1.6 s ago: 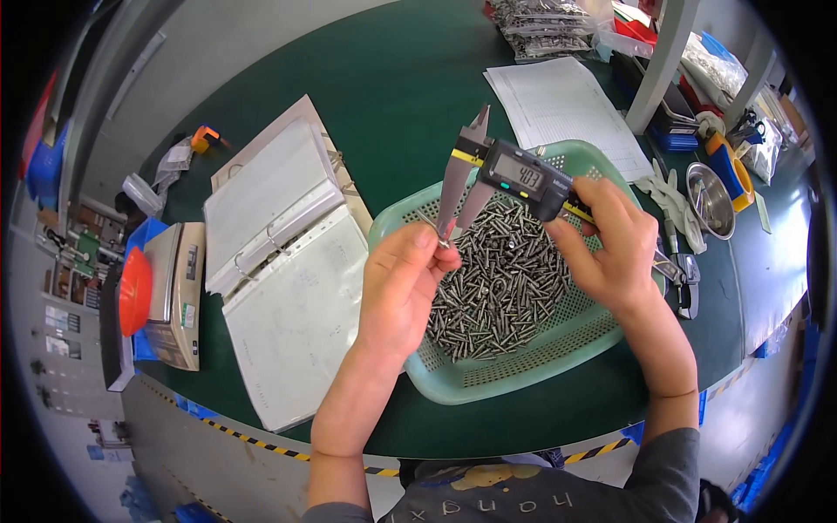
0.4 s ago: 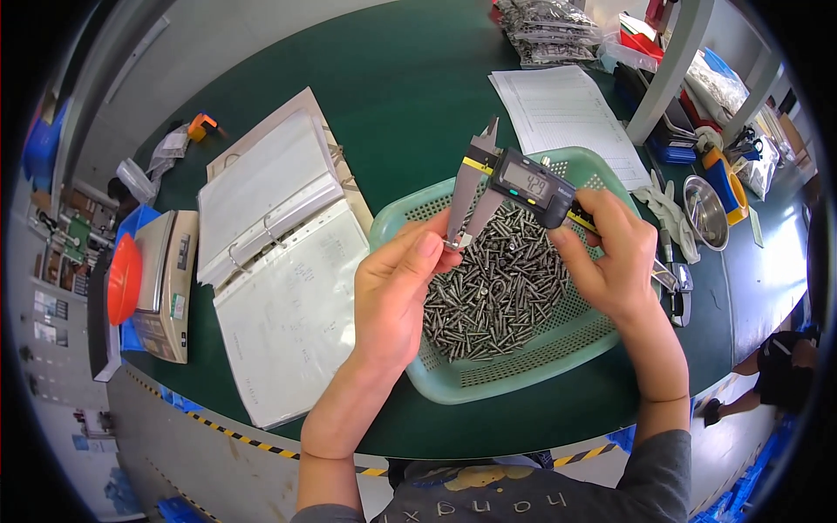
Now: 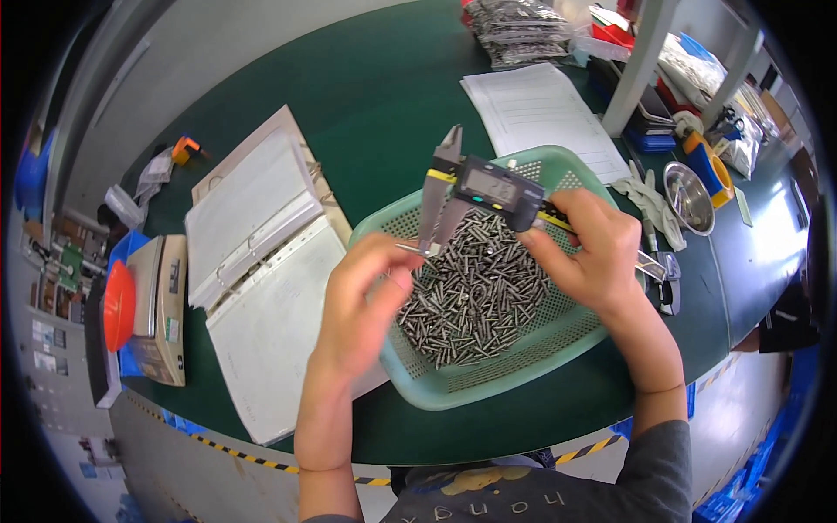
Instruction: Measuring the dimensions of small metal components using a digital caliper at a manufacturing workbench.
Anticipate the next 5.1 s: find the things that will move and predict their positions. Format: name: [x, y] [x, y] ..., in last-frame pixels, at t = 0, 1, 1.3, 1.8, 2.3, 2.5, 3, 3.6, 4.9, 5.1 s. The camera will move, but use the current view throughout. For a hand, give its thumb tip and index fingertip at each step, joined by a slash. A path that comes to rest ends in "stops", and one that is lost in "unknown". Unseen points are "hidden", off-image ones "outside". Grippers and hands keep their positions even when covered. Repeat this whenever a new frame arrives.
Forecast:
digital caliper: [500, 192] [506, 196] [496, 205] [508, 182] [498, 199] [499, 201] [504, 197] [495, 204] [496, 165] [491, 168]
small metal pins: [411, 248] [420, 270] [416, 276] [412, 258] [438, 270] [443, 268] [432, 264] [437, 272] hidden hidden
left hand: [419, 279]/[425, 255] [434, 281]/[427, 262] [431, 294]/[428, 272] [419, 268]/[422, 244] [446, 283]/[451, 261] [440, 282]/[436, 247] [428, 273]/[402, 213] [442, 282]/[417, 224] [471, 244]/[478, 243] [469, 243]/[481, 240]
right hand: [527, 231]/[554, 205] [534, 230]/[545, 203] [526, 241]/[543, 214] [531, 226]/[550, 197] [524, 238]/[545, 211] [526, 236]/[549, 213] [531, 233]/[547, 202] [522, 241]/[549, 216] [519, 204]/[542, 185] [515, 205]/[540, 193]

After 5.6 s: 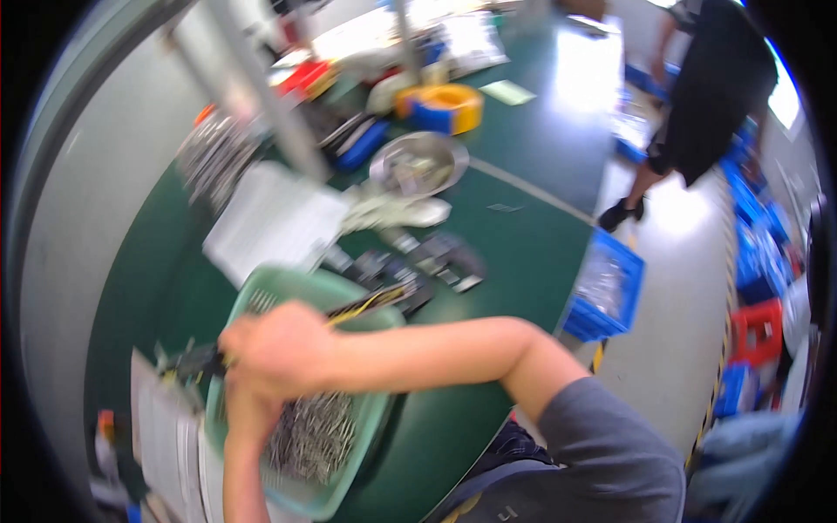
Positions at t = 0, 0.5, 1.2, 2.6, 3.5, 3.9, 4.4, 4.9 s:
digital caliper: [220, 356] [198, 358] [221, 334] [235, 364] [211, 352] [211, 355] [224, 341] [237, 341]
left hand: [284, 374]/[275, 354] [262, 370]/[254, 352] [260, 381]/[253, 368] [220, 439]/[214, 433] [280, 383]/[278, 383] [294, 376]/[293, 374] [205, 425]/[206, 418] [211, 433]/[211, 426]
right hand: [242, 376]/[245, 347] [220, 376]/[225, 345] [251, 356]/[256, 328] [265, 370]/[259, 342] [247, 364]/[247, 333] [247, 364]/[251, 335] [259, 359]/[252, 328] [270, 361]/[266, 331]

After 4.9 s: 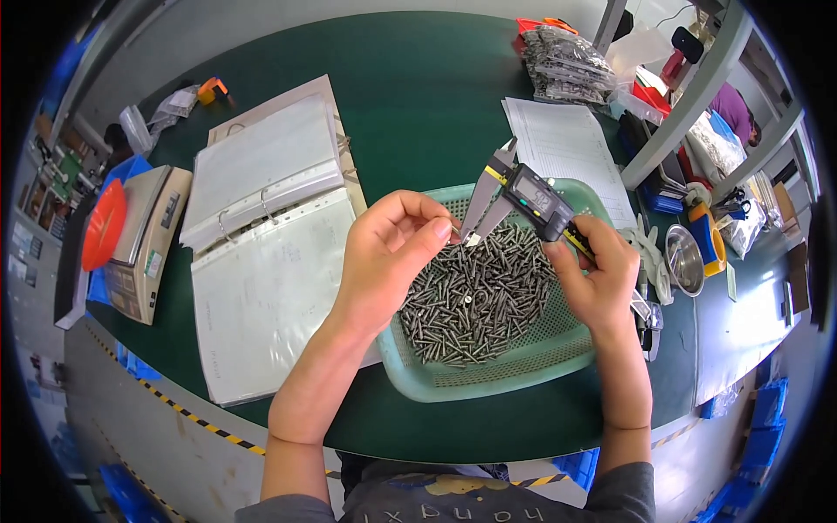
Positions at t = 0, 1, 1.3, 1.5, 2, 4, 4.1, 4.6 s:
digital caliper: [538, 201] [541, 202] [538, 205] [522, 214] [549, 173] [536, 172] [546, 169] [549, 195]
small metal pins: [456, 235] [457, 237] [454, 238] [440, 244] hidden hidden hidden hidden
left hand: [446, 225]/[445, 218] [442, 232]/[447, 215] [440, 239]/[444, 216] [430, 241]/[433, 221] [434, 264]/[438, 257] [539, 265]/[547, 259] [532, 254]/[533, 244] [438, 208]/[438, 204]
right hand: [547, 245]/[571, 229] [548, 244]/[573, 225] [546, 248]/[575, 233] [536, 254]/[568, 239] [557, 218]/[586, 204] [549, 217]/[576, 201] [554, 216]/[577, 191] [559, 239]/[576, 210]

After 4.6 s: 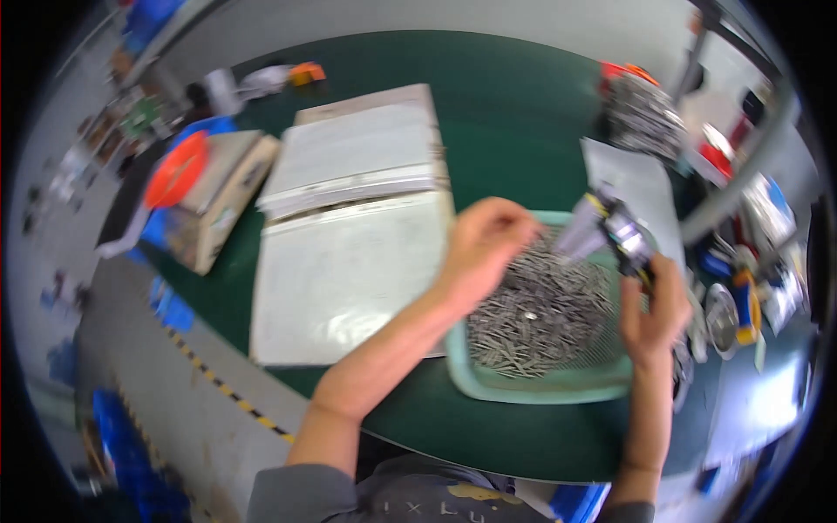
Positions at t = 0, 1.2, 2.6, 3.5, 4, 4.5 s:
digital caliper: [628, 238] [619, 240] [608, 247] [562, 222] [579, 221] [598, 220]
left hand: [535, 228]/[535, 225] [512, 227]/[515, 227] [505, 237]/[511, 233] [444, 199]/[460, 190] [552, 303]/[562, 283] [539, 316]/[551, 305]
right hand: [628, 280]/[648, 256] [620, 280]/[644, 267] [612, 288]/[637, 269] [563, 260]/[575, 249] [587, 214]/[595, 213] [585, 249]/[601, 243]

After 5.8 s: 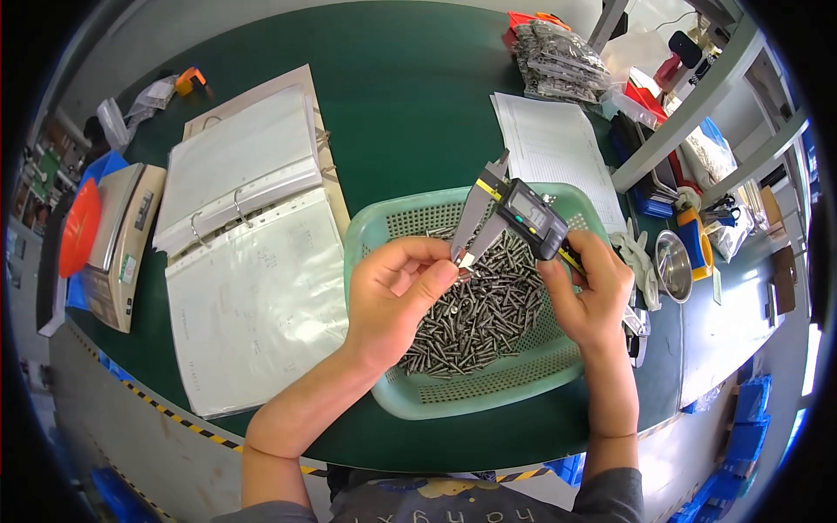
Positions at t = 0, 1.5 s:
digital caliper: [534, 218] [506, 217]
left hand: [449, 271]/[455, 254] [399, 238]/[409, 230]
right hand: [541, 259]/[563, 241] [523, 262]/[552, 240]

